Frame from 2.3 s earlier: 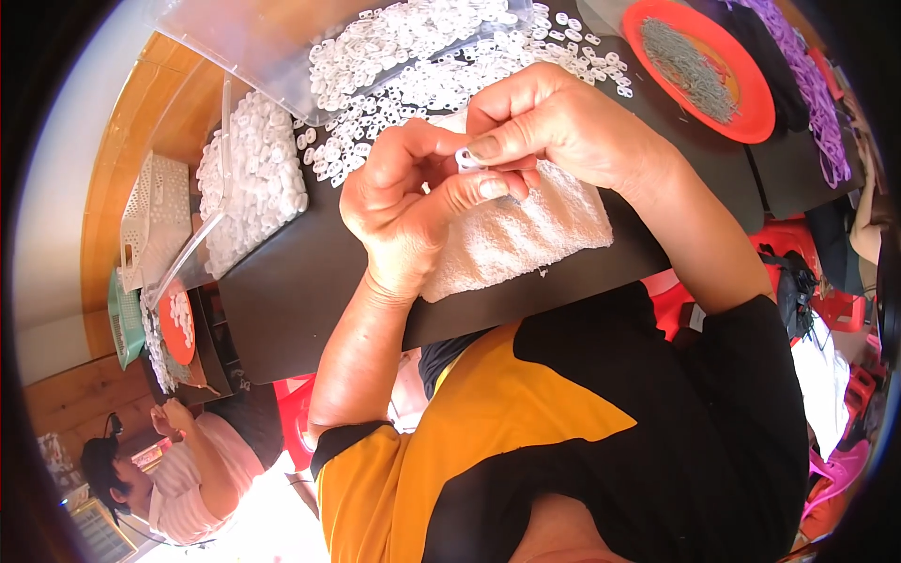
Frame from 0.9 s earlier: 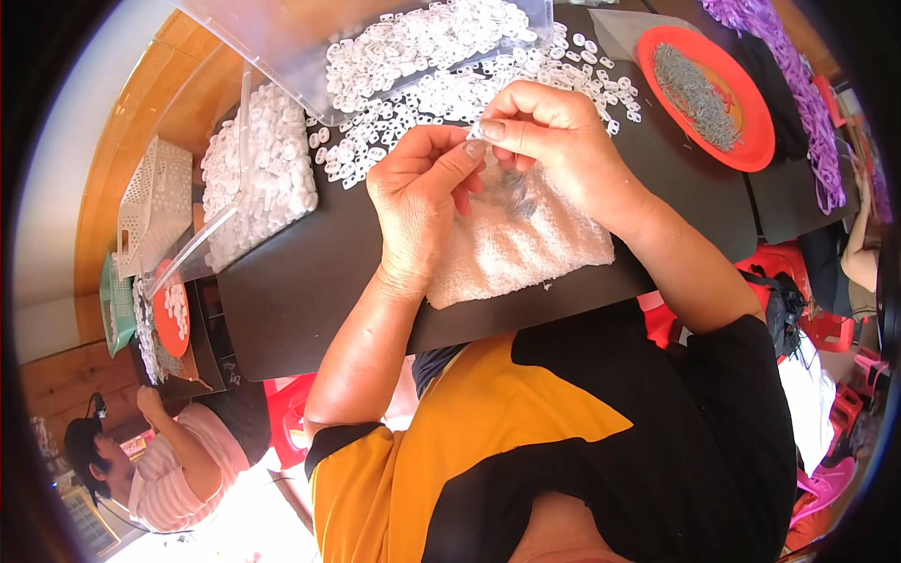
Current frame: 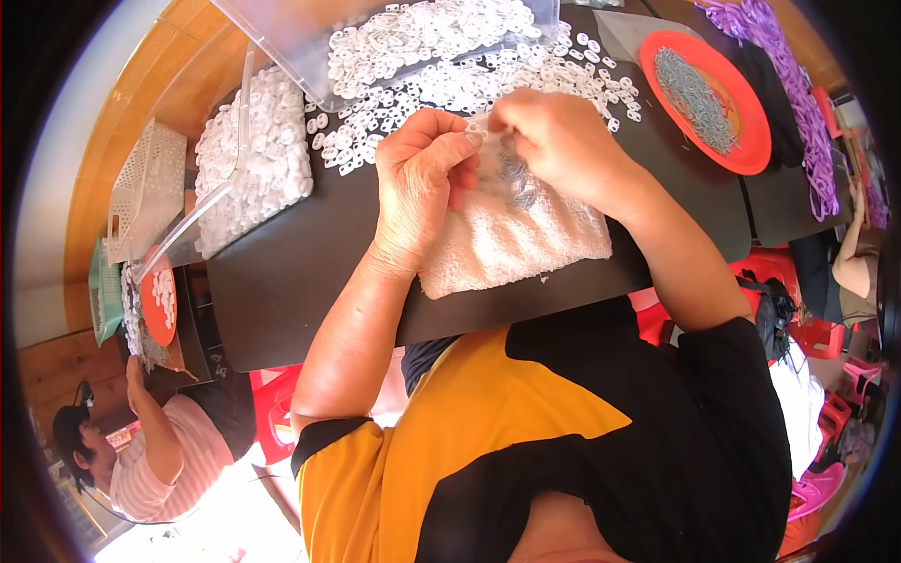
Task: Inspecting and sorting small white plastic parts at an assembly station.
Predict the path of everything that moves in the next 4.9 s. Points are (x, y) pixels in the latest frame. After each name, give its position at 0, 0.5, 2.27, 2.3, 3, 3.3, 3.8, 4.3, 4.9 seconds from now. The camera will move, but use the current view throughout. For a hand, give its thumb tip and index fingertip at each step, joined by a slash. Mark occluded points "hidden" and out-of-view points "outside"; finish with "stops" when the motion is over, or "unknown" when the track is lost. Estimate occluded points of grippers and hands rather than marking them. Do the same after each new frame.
left hand: (470, 135)/(471, 140) (477, 134)/(478, 141) (458, 122)/(463, 129) (457, 121)/(462, 128) (472, 125)/(473, 130) (471, 126)/(472, 132) (459, 121)/(464, 128) (477, 152)/(477, 141) (503, 147)/(471, 137)
right hand: (516, 132)/(505, 122) (508, 137)/(501, 123) (516, 140)/(506, 136) (515, 141)/(505, 138) (506, 105)/(510, 113) (507, 106)/(508, 114) (499, 125)/(492, 118) (515, 105)/(502, 98) (503, 116)/(491, 107)

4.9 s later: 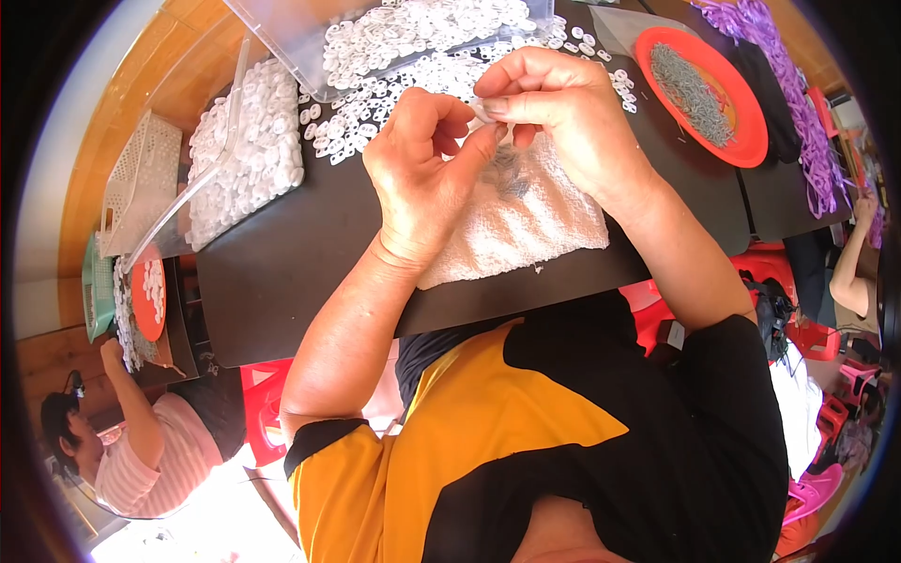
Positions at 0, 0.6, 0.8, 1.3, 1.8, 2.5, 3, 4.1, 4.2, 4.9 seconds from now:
small white plastic part: (481, 110) (491, 98) (484, 100) (467, 106) (471, 112) (478, 96) (482, 87) (474, 92) stops
left hand: (497, 135)/(464, 123) (489, 146)/(467, 151) (471, 105)/(465, 122) (451, 104)/(459, 110) (455, 106)/(461, 112) (464, 117)/(455, 125) (454, 105)/(457, 108) unknown
right hand: (496, 102)/(484, 93) (505, 95)/(489, 85) (498, 93)/(483, 86) (483, 108)/(480, 98) (484, 116)/(477, 110) (488, 102)/(485, 99) (488, 93)/(488, 89) stops

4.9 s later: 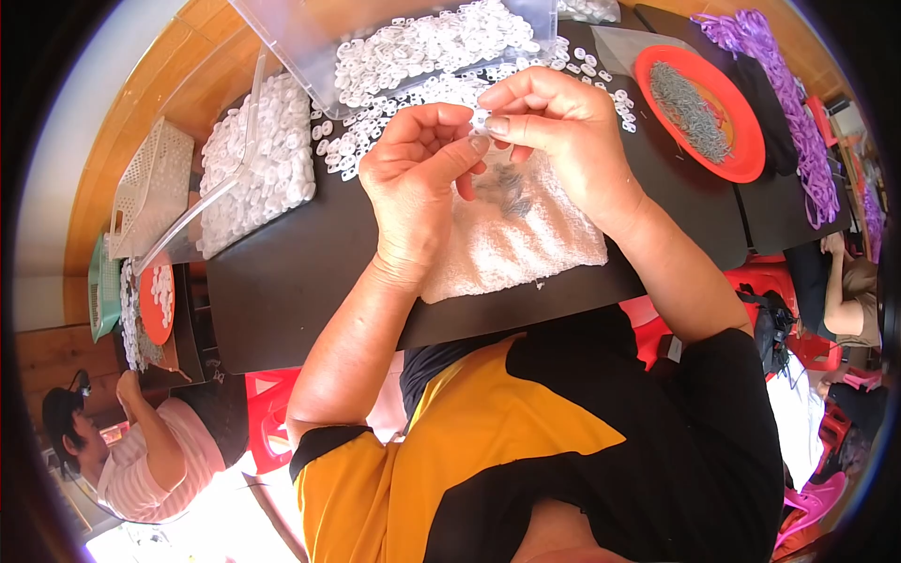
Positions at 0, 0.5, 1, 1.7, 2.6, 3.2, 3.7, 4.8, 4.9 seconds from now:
small white plastic part: (479, 121) (486, 114) (488, 109) (473, 129) (483, 122) (480, 131) (477, 132) (483, 144) (481, 146)
left hand: (481, 138)/(465, 116) (467, 140)/(447, 114) (457, 136)/(437, 119) (464, 136)/(445, 121) (472, 140)/(461, 117) (476, 147)/(468, 120) (474, 150)/(463, 120) (500, 164)/(480, 137) (498, 165)/(482, 137)
right hand: (495, 122)/(490, 112) (501, 122)/(495, 104) (499, 120)/(492, 104) (489, 133)/(481, 116) (496, 126)/(482, 103) (499, 124)/(483, 121) (495, 128)/(481, 122) (497, 134)/(489, 146) (495, 128)/(488, 145)

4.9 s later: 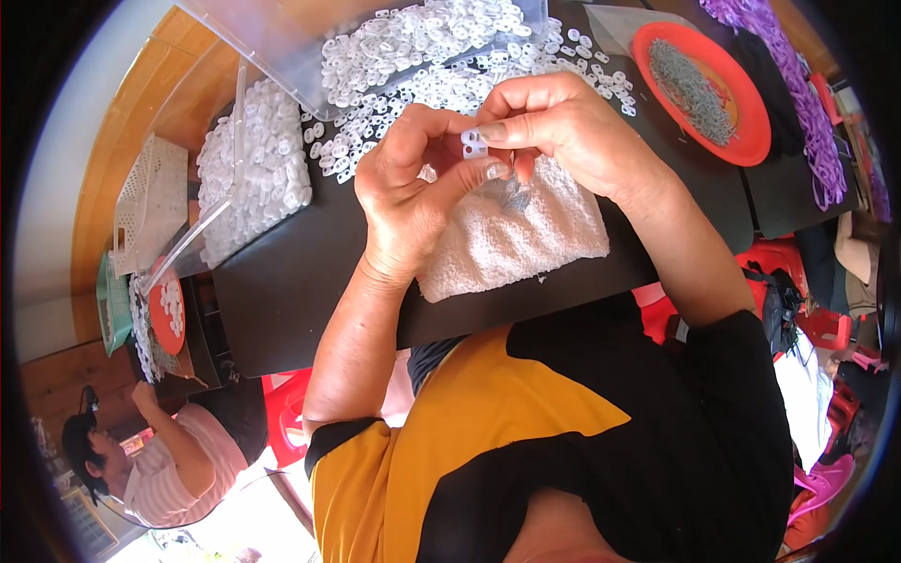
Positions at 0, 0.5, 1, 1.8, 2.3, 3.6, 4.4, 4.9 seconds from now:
small white plastic part: (474, 144) (471, 141) (468, 127) (466, 123) hidden hidden hidden hidden
left hand: (494, 162)/(475, 135) (496, 161)/(476, 129) (475, 144)/(464, 118) (452, 131)/(460, 136) (462, 131)/(465, 138) (467, 150)/(462, 149) (468, 147)/(465, 151) (457, 135)/(461, 143)
right hand: (487, 125)/(481, 142) (483, 126)/(482, 147) (484, 123)/(484, 142) (472, 115)/(482, 127) (512, 113)/(494, 105) (503, 152)/(491, 137) (491, 146)/(485, 141) (517, 125)/(506, 122)

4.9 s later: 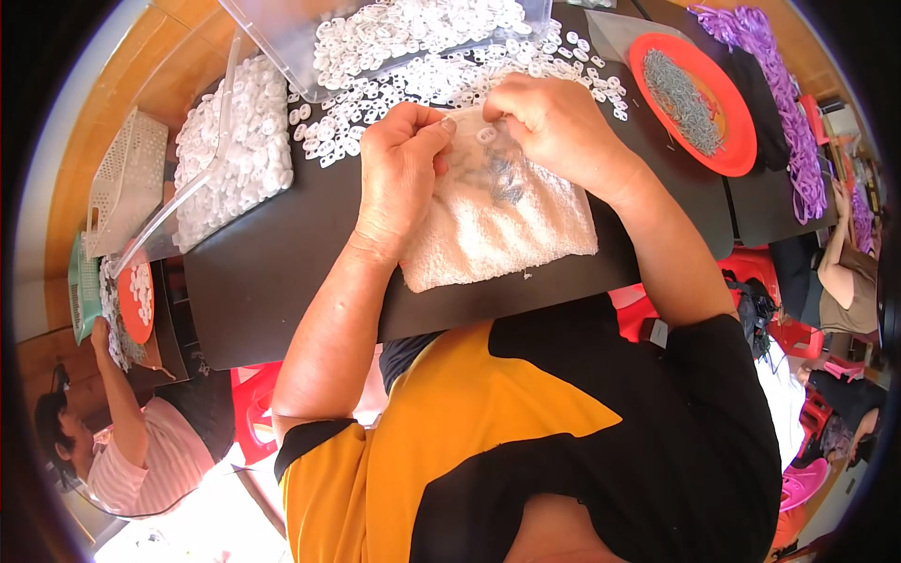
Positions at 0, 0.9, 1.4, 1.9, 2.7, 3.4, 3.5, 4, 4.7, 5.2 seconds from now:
small white plastic part: hidden (474, 99) (469, 100) (458, 114) (476, 125) (473, 134) (469, 137) (473, 144) (476, 154) (474, 147)
left hand: (448, 125)/(451, 133) (449, 122)/(447, 119) (445, 120)/(446, 120) (449, 121)/(448, 121) (487, 147)/(470, 112) (489, 153)/(469, 116) (497, 157)/(472, 118) (496, 161)/(476, 129) (506, 172)/(477, 142) (504, 163)/(475, 139)
right hand: (509, 119)/(498, 115) (485, 106)/(482, 96) (484, 106)/(480, 95) (477, 115)/(470, 102) (491, 105)/(485, 105) (479, 117)/(485, 146) (475, 121)/(484, 152) (479, 125)/(489, 153) (484, 136)/(492, 161) (483, 129)/(486, 152)

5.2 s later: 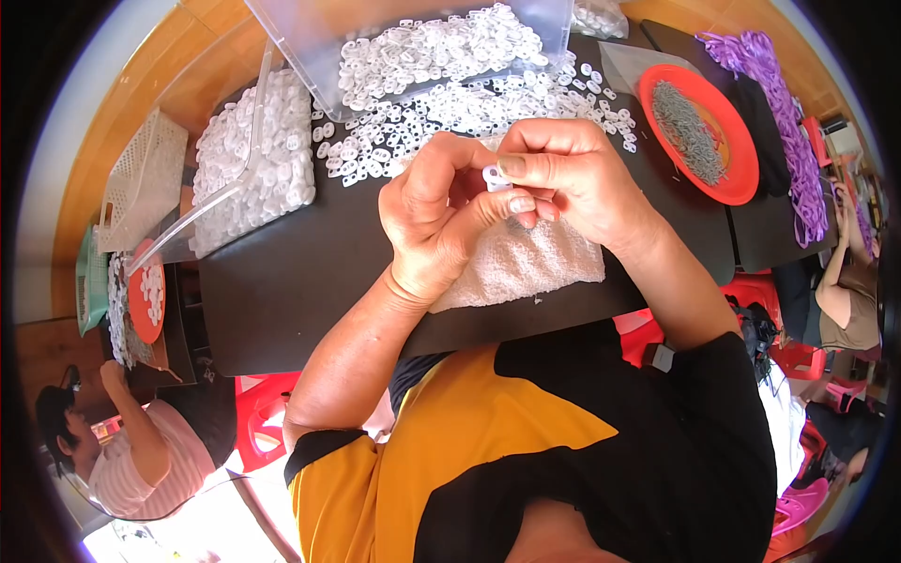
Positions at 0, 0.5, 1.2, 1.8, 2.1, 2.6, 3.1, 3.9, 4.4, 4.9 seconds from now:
small white plastic part: (496, 177) (492, 178) (489, 148) hidden hidden hidden hidden hidden hidden hidden
heap of white plastic parts: (435, 52) (435, 52) (435, 52) (435, 52) (435, 52) (435, 52) (432, 52) (453, 92) stops
left hand: (522, 194)/(497, 170) (515, 191)/(495, 170) (489, 155)/(491, 160) (463, 149)/(470, 157) (472, 154)/(478, 163) (486, 162)/(478, 170) (497, 163)/(486, 172) (499, 166)/(488, 173) (493, 160)/(483, 168) unknown
right hand: (504, 161)/(505, 182) (502, 160)/(508, 182) (500, 144)/(498, 145) (518, 152)/(510, 146) (508, 142)/(499, 135) (514, 146)/(508, 136) (431, 49)/(453, 23) (427, 76)/(421, 63) (488, 83)/(469, 76) (510, 121)/(498, 111)

